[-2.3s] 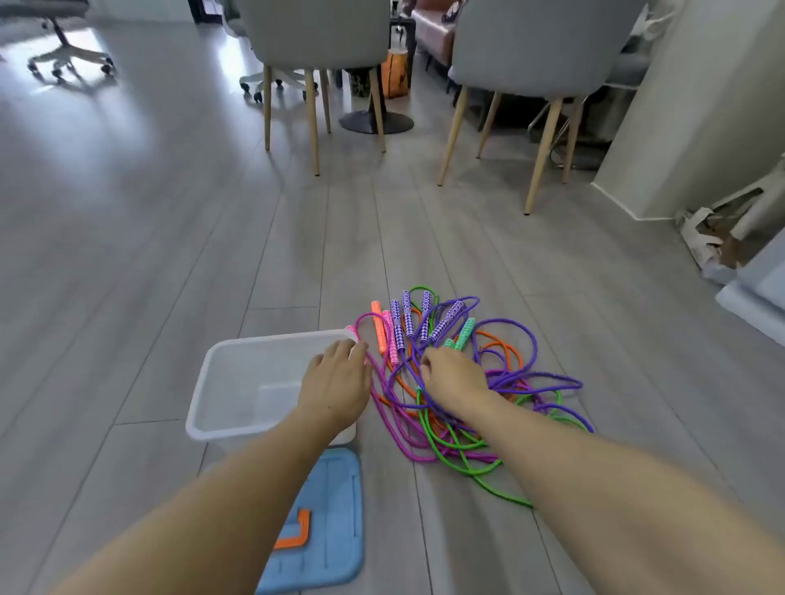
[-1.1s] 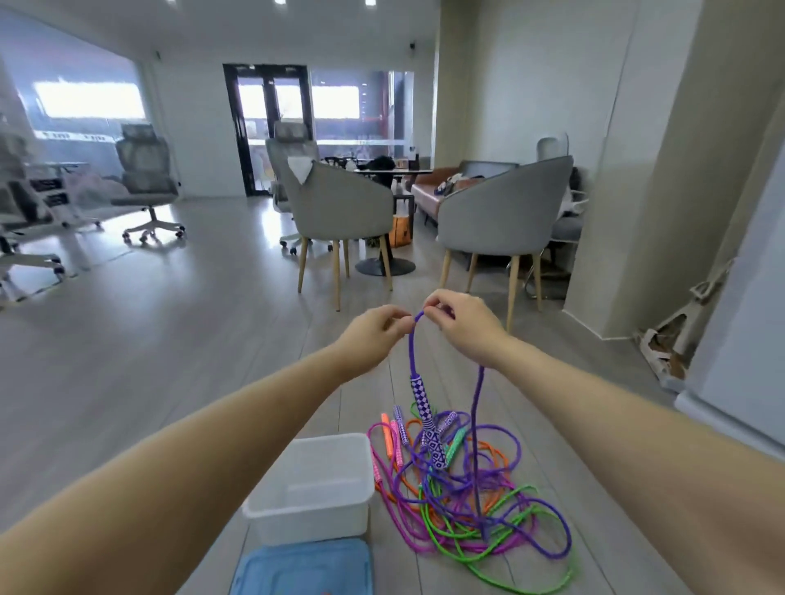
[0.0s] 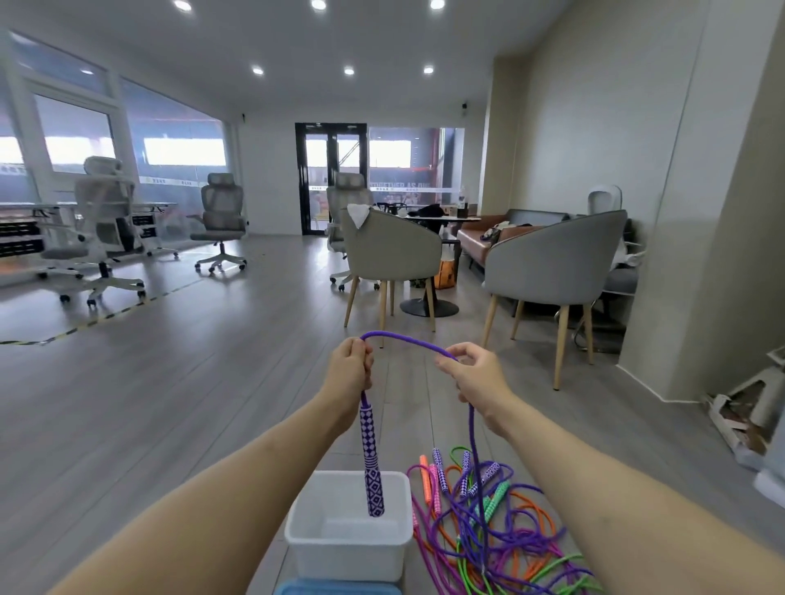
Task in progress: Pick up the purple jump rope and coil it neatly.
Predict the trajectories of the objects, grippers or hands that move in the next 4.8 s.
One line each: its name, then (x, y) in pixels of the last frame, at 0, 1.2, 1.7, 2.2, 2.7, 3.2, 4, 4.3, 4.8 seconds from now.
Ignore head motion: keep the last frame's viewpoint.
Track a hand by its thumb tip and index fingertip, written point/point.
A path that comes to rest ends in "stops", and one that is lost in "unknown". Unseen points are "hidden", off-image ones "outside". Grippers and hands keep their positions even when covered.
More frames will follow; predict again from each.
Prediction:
purple jump rope with patterned handles: (411, 399) (404, 391) (384, 385) (396, 397) (392, 397) (412, 412) (414, 391) (420, 386) (413, 381)
left hand: (360, 346)/(374, 355) (404, 359)/(419, 363) (372, 347)/(385, 352) (399, 369)/(412, 379) (403, 370)/(415, 384) (418, 383)/(431, 394) (421, 363)/(433, 373) (429, 364)/(445, 365) (422, 355)/(432, 371)
right hand: (436, 352)/(440, 356) (416, 363)/(413, 357) (436, 395)/(433, 399) (427, 375)/(424, 375) (437, 381)/(437, 380) (427, 376)/(426, 374) (474, 354)/(465, 352) (442, 349)/(443, 349) (430, 355)/(435, 347)

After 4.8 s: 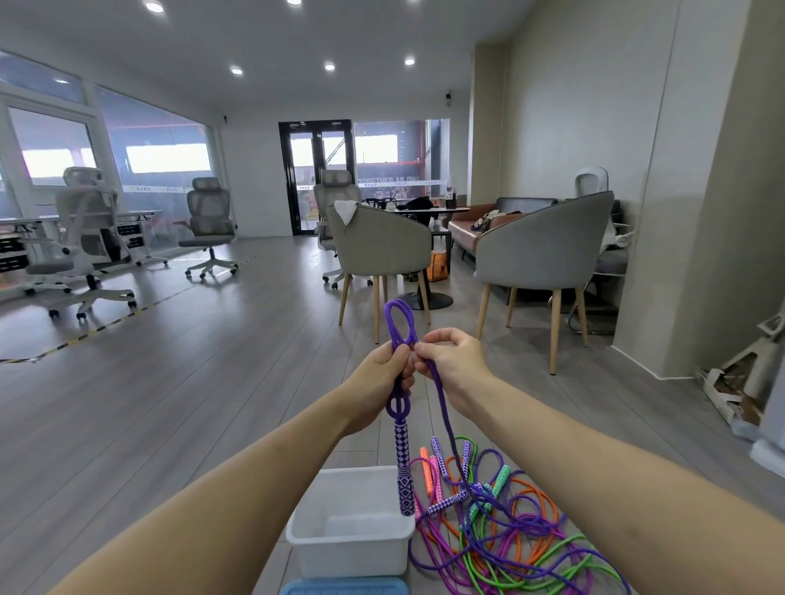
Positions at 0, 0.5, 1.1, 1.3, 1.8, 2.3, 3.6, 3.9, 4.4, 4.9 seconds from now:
purple jump rope with patterned handles: (402, 374) (384, 360) (384, 362) (360, 358) (354, 368) (381, 382) (380, 362) (386, 362) (385, 360) (309, 355)
left hand: (410, 347)/(421, 363) (383, 333)/(397, 343) (379, 336)/(395, 347) (350, 329)/(362, 331) (346, 330)/(355, 337) (385, 349)/(401, 361) (390, 327)/(392, 341) (396, 335)/(406, 339) (389, 330)/(402, 342) (297, 314)/(310, 326)
right hand: (418, 346)/(424, 338) (418, 367)/(413, 372) (404, 364)/(400, 363) (415, 384)/(406, 386) (445, 364)/(435, 370) (401, 370)/(397, 355) (469, 324)/(463, 334) (435, 335)/(427, 321) (402, 355)/(389, 340) (434, 382)/(429, 396)

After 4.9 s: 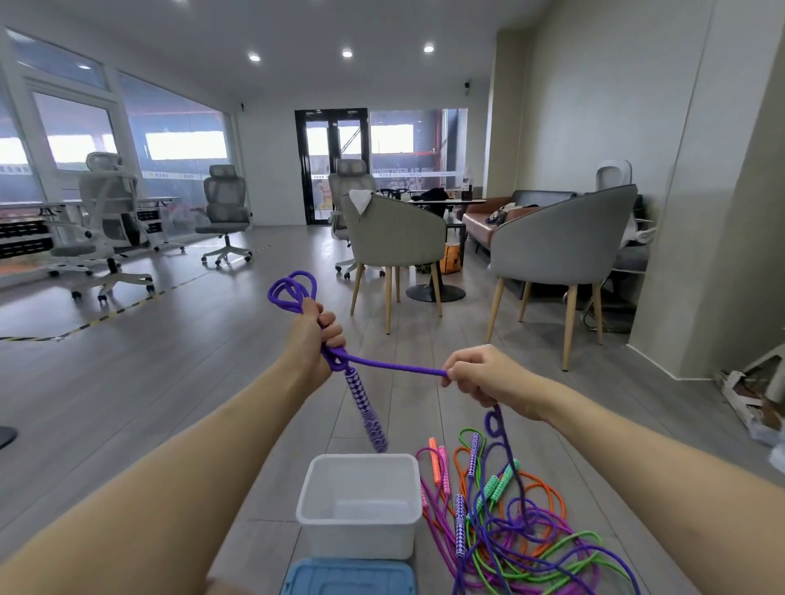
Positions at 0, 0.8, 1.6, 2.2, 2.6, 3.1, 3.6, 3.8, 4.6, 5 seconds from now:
purple jump rope with patterned handles: (324, 340) (386, 367) (360, 345) (392, 353) (391, 347) (376, 334) (377, 338) (358, 335) (357, 341) (377, 358)
left hand: (312, 299)/(325, 311) (395, 334)/(410, 352) (368, 304)/(373, 319) (406, 327)/(412, 335) (405, 325)/(414, 338) (385, 311)/(393, 320) (388, 313)/(393, 327) (355, 309)/(369, 317) (361, 306)/(372, 323) (386, 324)/(402, 343)
right hand: (446, 371)/(442, 385) (407, 344)/(404, 348) (460, 335)/(454, 353) (426, 329)/(415, 314) (411, 338)/(414, 329) (414, 343)/(407, 339) (417, 340)/(405, 337) (408, 355)/(402, 357) (440, 336)/(425, 345) (411, 337)/(411, 339)

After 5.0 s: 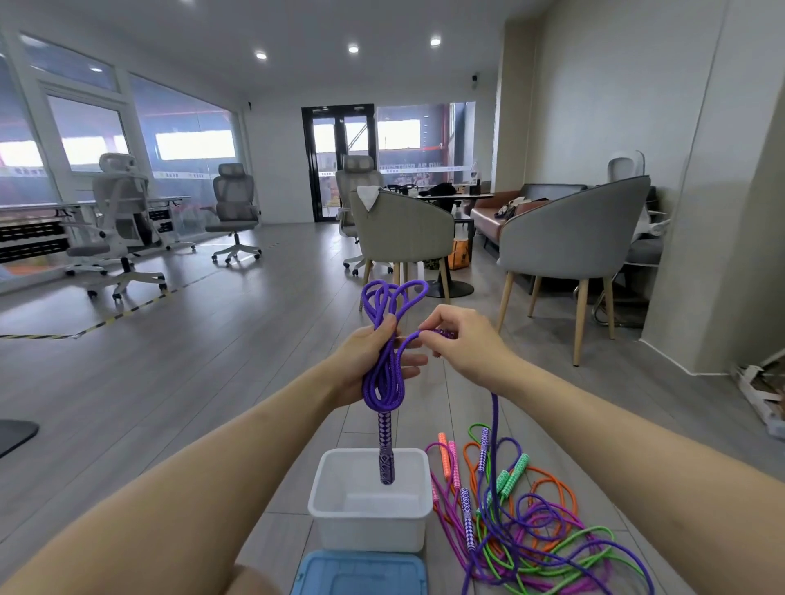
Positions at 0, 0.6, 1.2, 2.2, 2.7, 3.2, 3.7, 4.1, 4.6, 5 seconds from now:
purple jump rope with patterned handles: (388, 352) (390, 342) (380, 328) (397, 329) (343, 320) (374, 347) (403, 359) (403, 354) (380, 339) (406, 357)
left hand: (396, 318)/(411, 337) (409, 316)/(411, 327) (389, 295)/(399, 304) (408, 308)/(415, 327) (341, 285)/(354, 302) (385, 316)/(396, 336) (415, 329)/(431, 348) (414, 326)/(425, 351) (378, 310)/(395, 329) (416, 329)/(430, 354)
right hand: (421, 331)/(421, 333) (455, 344)/(458, 354) (474, 328)/(461, 336) (416, 333)/(422, 328) (460, 368)/(459, 387) (453, 362)/(445, 378) (429, 337)/(421, 334) (429, 340)/(432, 339) (464, 332)/(450, 332) (425, 344)/(428, 336)

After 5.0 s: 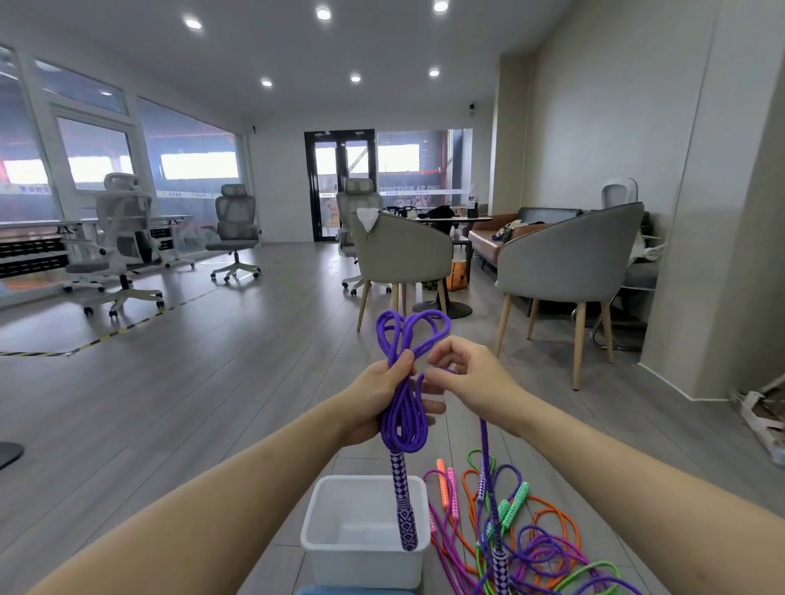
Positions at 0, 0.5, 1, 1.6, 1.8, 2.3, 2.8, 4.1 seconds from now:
purple jump rope with patterned handles: (405, 383) (417, 400) (406, 402) (420, 358) (430, 387) (398, 420) (415, 359) (434, 368)
left hand: (415, 355)/(429, 380) (447, 419)/(441, 396) (426, 415)/(404, 392) (425, 329)/(440, 348) (436, 361)/(455, 380) (424, 408)/(405, 411) (414, 346)/(431, 357) (435, 375)/(442, 364)
right hand: (424, 370)/(427, 362) (461, 382)/(466, 401) (424, 390)/(421, 402) (445, 395)/(441, 414) (455, 389)/(466, 402) (421, 388)/(420, 400) (435, 354)/(428, 361) (438, 357)/(436, 357)

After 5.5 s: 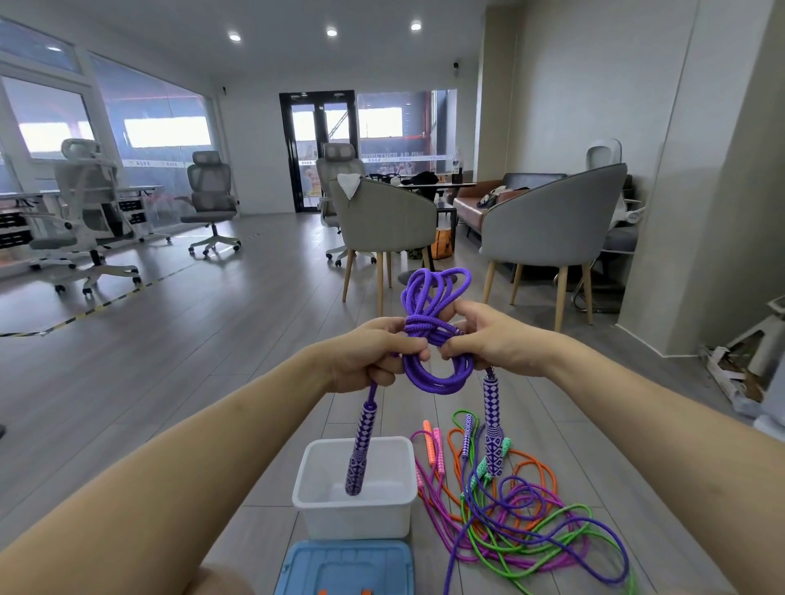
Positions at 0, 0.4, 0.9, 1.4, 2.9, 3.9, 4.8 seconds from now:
purple jump rope with patterned handles: (432, 331) (418, 325) (415, 300) (416, 306) (419, 311) (423, 321) (396, 295)
left hand: (428, 344)/(438, 335) (410, 297)/(417, 323) (395, 272)/(418, 293) (403, 287)/(421, 305) (415, 297)/(419, 294) (417, 303)/(420, 311) (397, 290)/(393, 280)
right hand: (441, 354)/(431, 329) (438, 319)/(437, 331) (457, 361)/(456, 354) (448, 301)/(450, 303) (447, 273)/(425, 297) (445, 273)/(439, 279) (410, 341)/(431, 310)

